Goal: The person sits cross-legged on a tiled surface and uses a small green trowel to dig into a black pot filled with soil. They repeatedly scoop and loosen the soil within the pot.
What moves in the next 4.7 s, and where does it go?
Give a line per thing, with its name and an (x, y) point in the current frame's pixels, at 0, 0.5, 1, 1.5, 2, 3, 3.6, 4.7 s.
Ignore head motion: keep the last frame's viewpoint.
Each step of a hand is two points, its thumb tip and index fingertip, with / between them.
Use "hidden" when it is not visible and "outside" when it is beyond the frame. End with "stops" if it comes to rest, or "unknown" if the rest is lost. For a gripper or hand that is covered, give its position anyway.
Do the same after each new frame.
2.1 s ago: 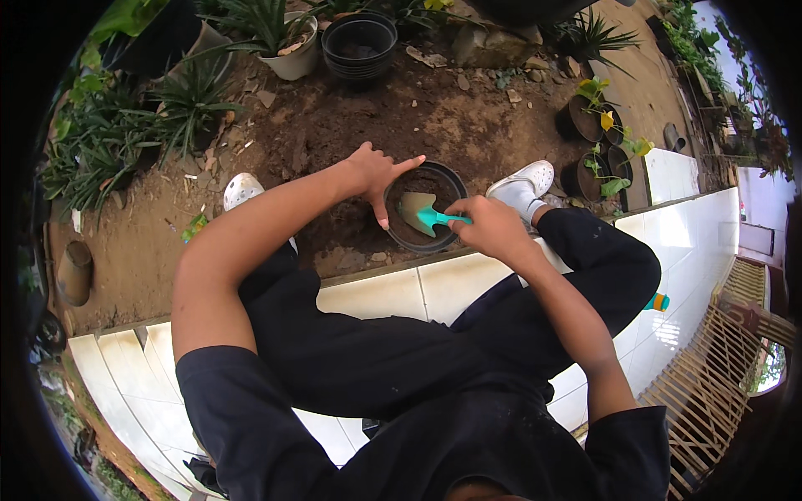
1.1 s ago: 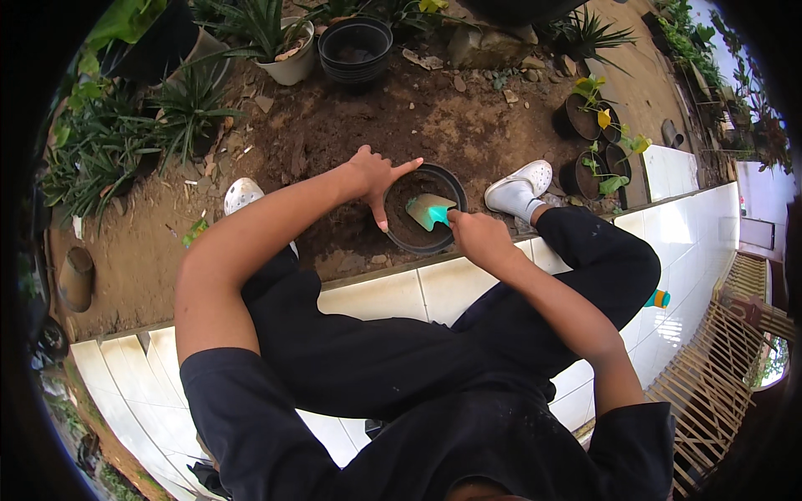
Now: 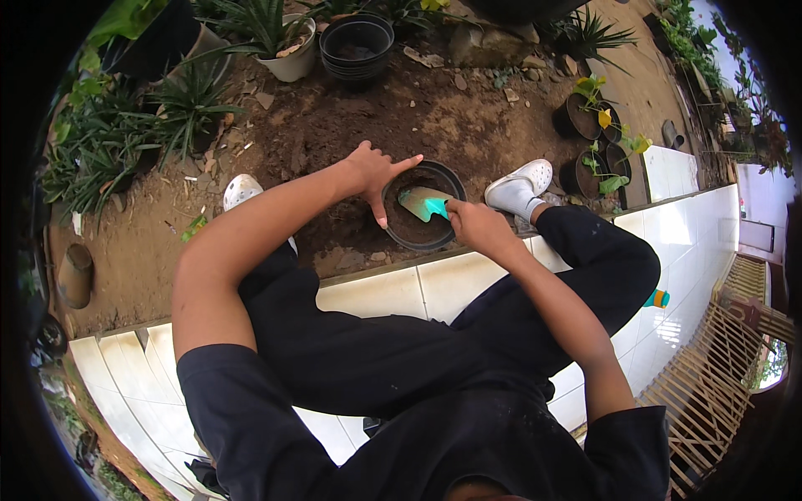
small green trowel: (432, 205) (437, 218) (436, 207) (437, 215) (440, 218) (455, 220) (450, 219) (433, 225)
right hand: (454, 217)/(449, 212) (461, 220)/(458, 222) (458, 216)/(463, 215) (454, 227)/(459, 226) (460, 223)/(467, 224) (474, 223)/(470, 217) (481, 225)/(473, 228) (464, 232)/(456, 220)

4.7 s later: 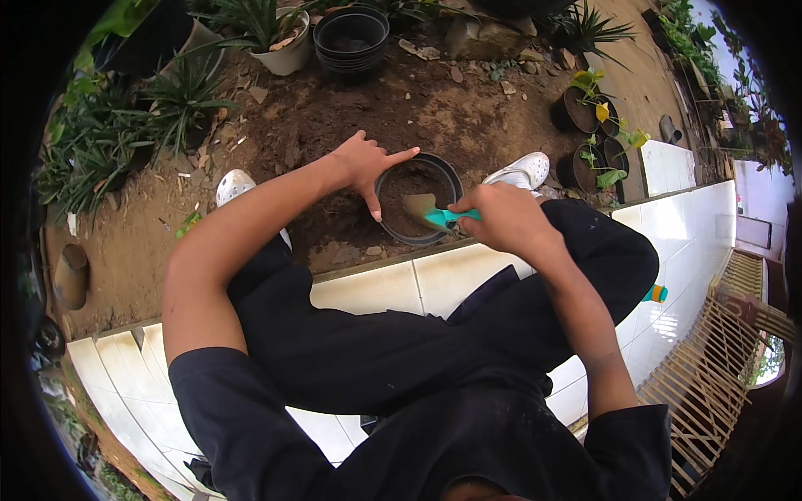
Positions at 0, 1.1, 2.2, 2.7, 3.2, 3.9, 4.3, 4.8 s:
small green trowel: (435, 217) (438, 207) (446, 212) (446, 204) (443, 207) (441, 207) (439, 214) (445, 192)
right hand: (467, 225)/(459, 212) (459, 205)/(460, 207) (471, 214)/(468, 210) (473, 212)/(472, 205) (465, 226)/(463, 216) (462, 219)/(460, 209) (461, 221)/(459, 211) (469, 207)/(463, 199)

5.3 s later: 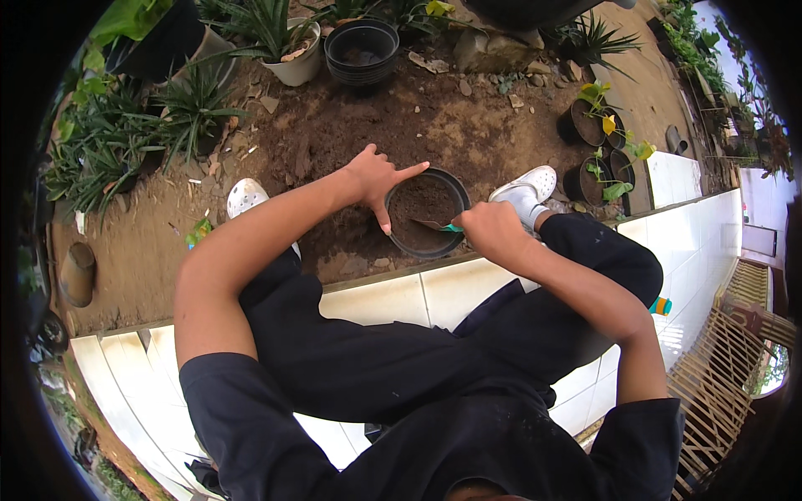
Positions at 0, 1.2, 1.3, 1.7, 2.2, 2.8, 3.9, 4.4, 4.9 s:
small green trowel: (442, 227) (438, 223) (434, 213) (436, 219) (446, 230) (427, 223) (441, 217) (489, 212) (505, 201)
right hand: (472, 230)/(472, 231) (462, 230)/(465, 225) (460, 231)/(464, 229) (461, 239)/(466, 243) (463, 236)/(475, 239) (454, 238)/(459, 237) (472, 223)/(474, 216) (506, 204)/(506, 229) (513, 215)/(499, 222)

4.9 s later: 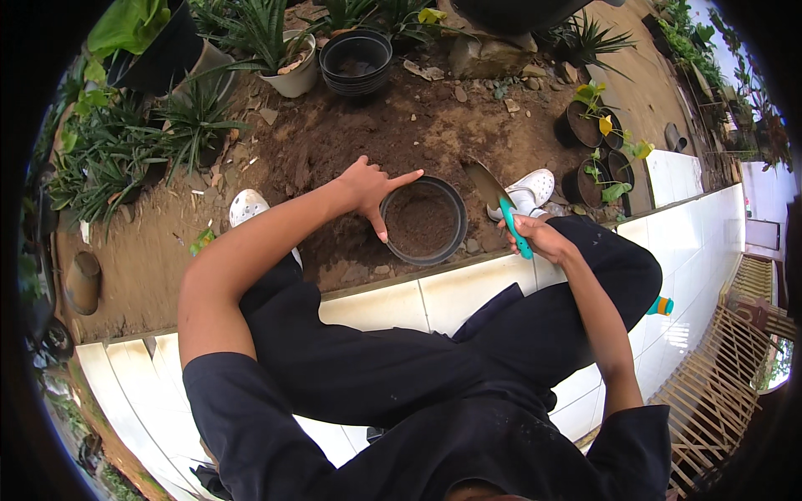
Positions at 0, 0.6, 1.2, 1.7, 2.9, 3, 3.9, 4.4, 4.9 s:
small green trowel: (504, 207) (491, 217) (496, 218) (485, 229) (493, 213) (492, 214) (491, 227) (507, 217) (482, 238)
right hand: (512, 221)/(499, 228) (501, 231)/(490, 237) (508, 229)/(501, 241) (493, 236)/(489, 248) (509, 225)/(500, 240) (507, 227)/(498, 241) (505, 231)/(508, 237) (530, 235)/(531, 232) (511, 250)/(509, 234)

